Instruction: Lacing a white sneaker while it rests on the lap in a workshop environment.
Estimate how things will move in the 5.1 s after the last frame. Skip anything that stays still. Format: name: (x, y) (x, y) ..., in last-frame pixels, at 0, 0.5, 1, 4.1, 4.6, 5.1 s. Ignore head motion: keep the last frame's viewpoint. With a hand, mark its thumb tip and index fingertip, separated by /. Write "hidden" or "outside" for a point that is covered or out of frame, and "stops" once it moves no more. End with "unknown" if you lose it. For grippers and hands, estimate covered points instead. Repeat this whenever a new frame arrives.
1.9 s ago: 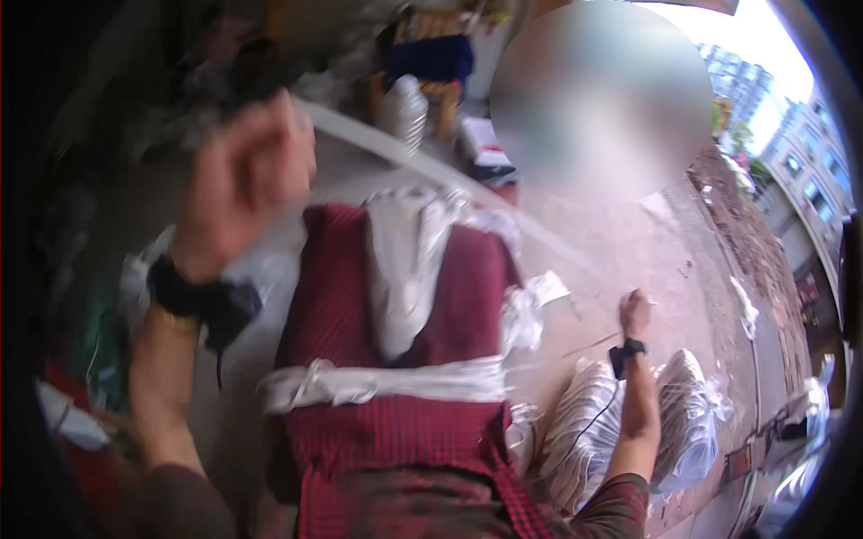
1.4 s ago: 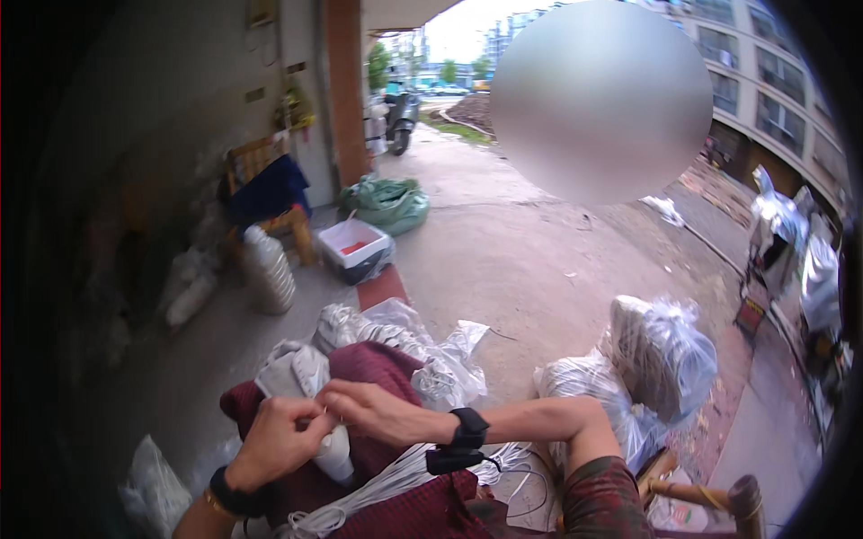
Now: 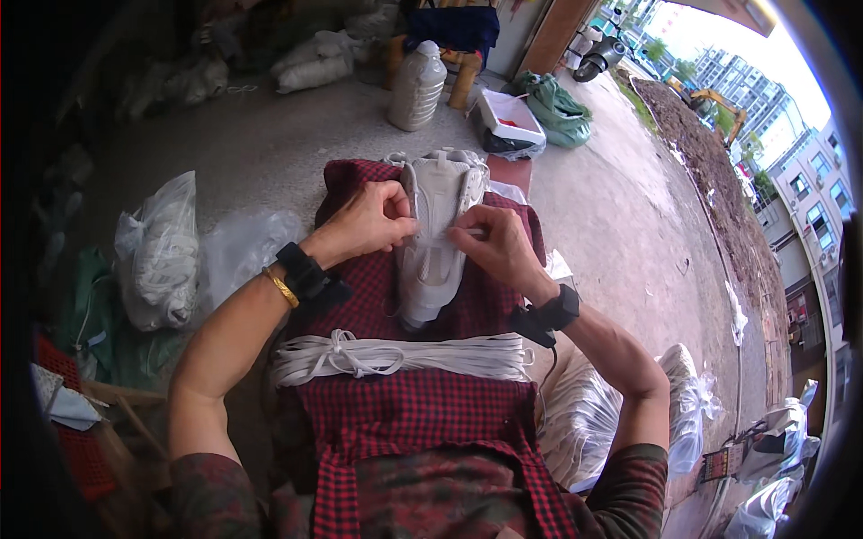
flat white shoelace: (431, 239) (430, 238) (430, 236) (493, 241) (474, 241) (564, 283)
right hand: (455, 236)/(459, 232) (453, 234)/(455, 231) (452, 232)/(456, 229) (651, 291)/(653, 294) (748, 365)/(748, 359) (753, 361)/(763, 347)

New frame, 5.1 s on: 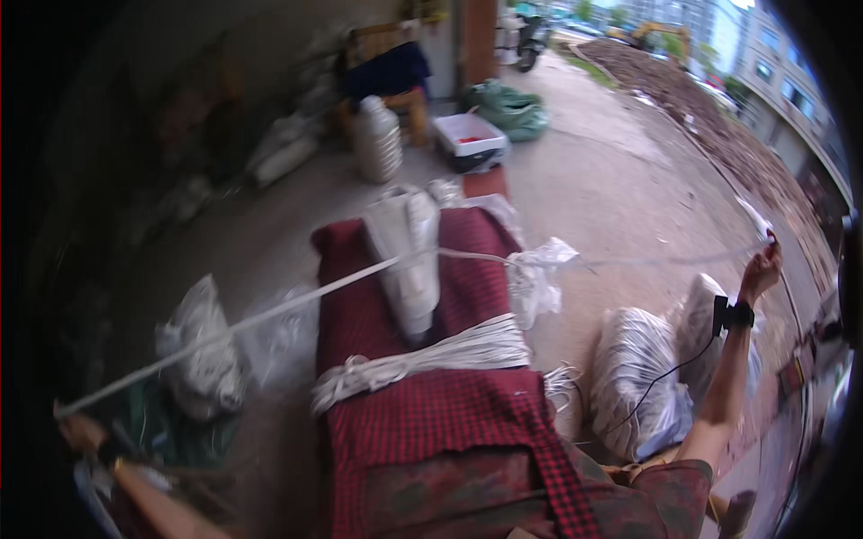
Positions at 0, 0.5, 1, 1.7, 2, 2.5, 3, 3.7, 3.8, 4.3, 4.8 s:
flat white shoelace: (411, 256) (401, 259) (404, 262) (397, 266) (395, 269) (397, 266) (399, 270) (386, 287) (386, 284) (399, 282) (402, 274)
left hand: (86, 376)/(86, 369) (314, 229)/(315, 221) (376, 263)/(376, 262) (383, 276)/(378, 276) (383, 274)/(379, 273) (382, 273)/(378, 272) (385, 270)/(382, 265) (374, 272)/(380, 258) (373, 275)/(382, 264) (378, 284)/(378, 265) (369, 275)/(377, 267)
right hand: (788, 258)/(792, 237) (442, 233)/(442, 232) (431, 255)/(435, 249) (432, 263)/(434, 252) (427, 260)/(425, 250) (428, 258)/(426, 253) (438, 254)/(425, 246) (431, 262)/(416, 254) (429, 267)/(420, 261) (423, 275)/(419, 264) (415, 268)/(407, 262)

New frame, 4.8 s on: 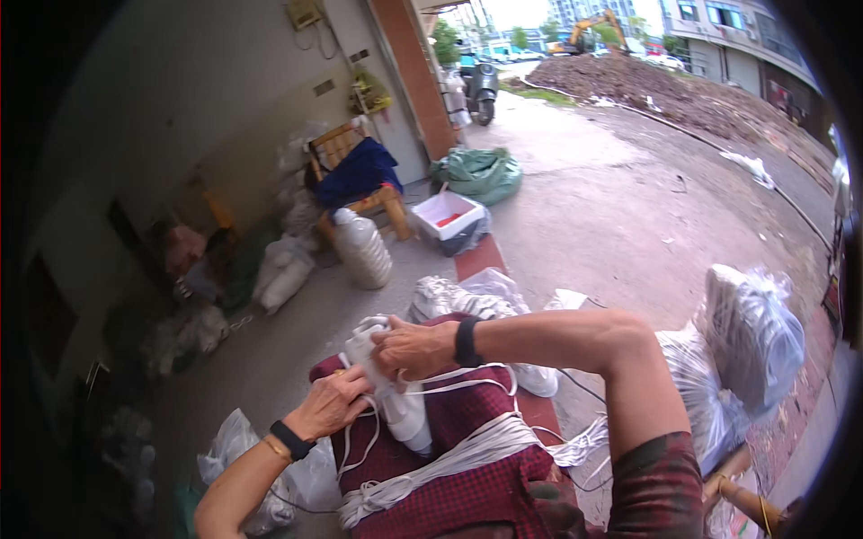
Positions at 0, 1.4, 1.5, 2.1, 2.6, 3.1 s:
flat white shoelace: (399, 392) (437, 399) (443, 394) (435, 395) (423, 392) (430, 390)
left hand: (367, 400)/(373, 391) (366, 347)/(372, 350) (373, 346)/(384, 339) (373, 357)/(384, 344) (371, 356)/(381, 349) (367, 353)/(378, 351)
right hand: (411, 382)/(402, 379) (429, 379)/(430, 371) (425, 371)/(432, 365) (407, 361)/(416, 356) (385, 336)/(384, 350) (390, 332)/(393, 343)

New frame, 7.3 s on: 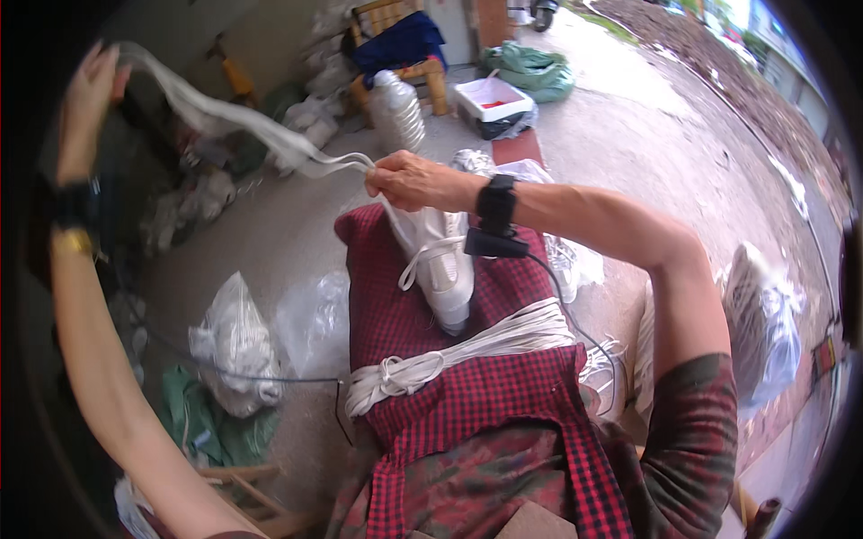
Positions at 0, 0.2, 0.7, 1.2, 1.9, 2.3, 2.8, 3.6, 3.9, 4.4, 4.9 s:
flat white shoelace: (337, 163) (445, 241) (433, 249) (450, 241) (402, 173) (396, 167) (440, 169) (383, 221) (393, 220) (430, 239) (441, 239)
right hand: (370, 184)/(378, 200) (409, 187)/(411, 195) (408, 198)/(410, 203) (382, 147)/(378, 146) (377, 88)/(392, 107) (386, 83)/(401, 105) (387, 40)/(400, 40) (302, 132)/(323, 186) (373, 115)/(378, 152) (632, 30)/(631, 42) (565, 207)/(569, 203)

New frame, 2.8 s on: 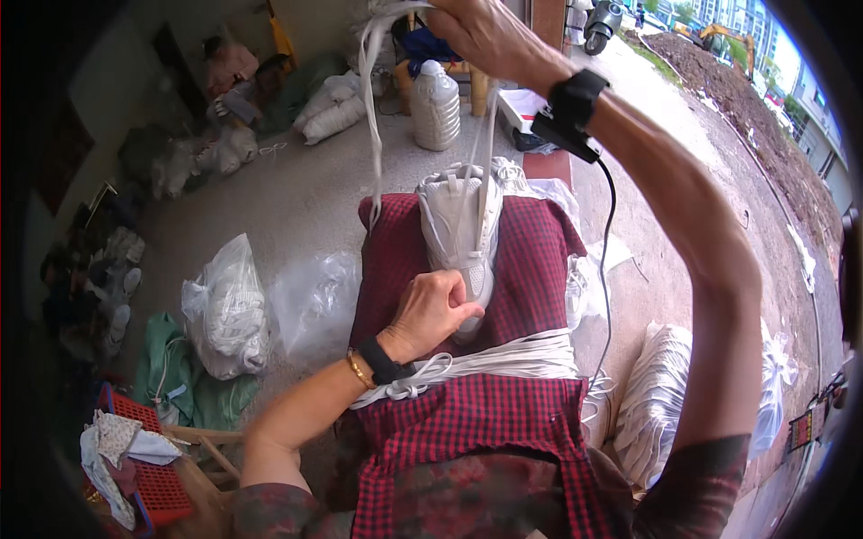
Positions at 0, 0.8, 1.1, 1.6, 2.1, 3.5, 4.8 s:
flat white shoelace: (475, 175) (409, 224) (417, 224) (450, 247) (454, 245) (436, 248) (465, 239)
left hand: (484, 307)/(460, 301) (465, 246)/(458, 239) (428, 230)/(431, 248) (247, 201)/(252, 206) (322, 218)/(329, 225) (321, 247)/(323, 242) (64, 333)/(58, 319)
right hand: (445, 24)/(458, 28) (356, 109)/(369, 186) (440, 106)/(434, 152) (693, 75)/(690, 87) (584, 233)/(588, 230) (517, 240)/(505, 229) unknown

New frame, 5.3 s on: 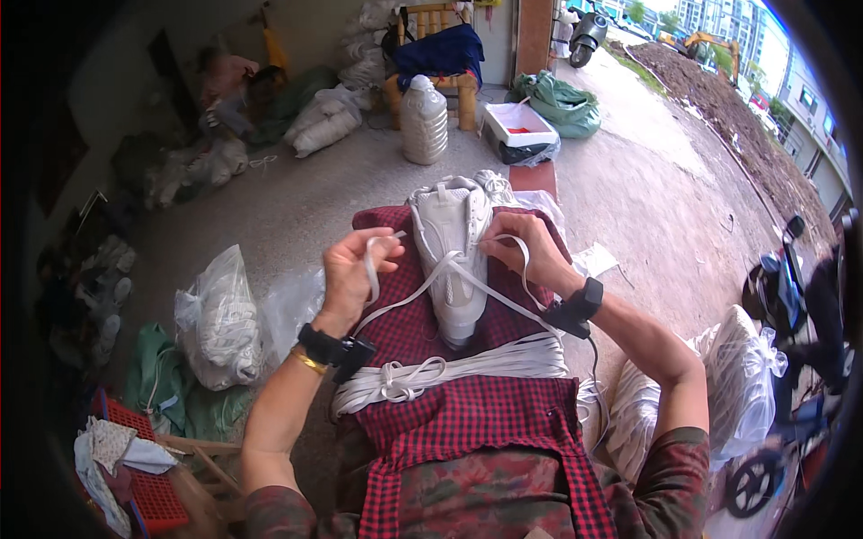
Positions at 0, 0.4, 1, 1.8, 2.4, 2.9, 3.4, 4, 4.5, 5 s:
flat white shoelace: (446, 260) (450, 260) (450, 261) (442, 263) (473, 265) (464, 266) (467, 258) (455, 262) (453, 272) (456, 253)
left hand: (386, 239)/(390, 233) (413, 255)/(412, 251) (419, 263)/(415, 260) (421, 258)/(417, 258) (434, 248)/(433, 243) (427, 258)/(427, 253) (436, 254)/(423, 245) (453, 202)/(460, 210) (431, 154)/(445, 165) (250, 222)/(245, 213)
right hand: (487, 247)/(489, 240) (482, 253)/(488, 245) (475, 252)/(488, 243) (471, 249)/(480, 242) (491, 251)/(482, 237) (488, 243)/(482, 244) (460, 195)/(463, 214) (467, 190)/(451, 192) (438, 240)/(435, 233) (631, 177)/(623, 182)

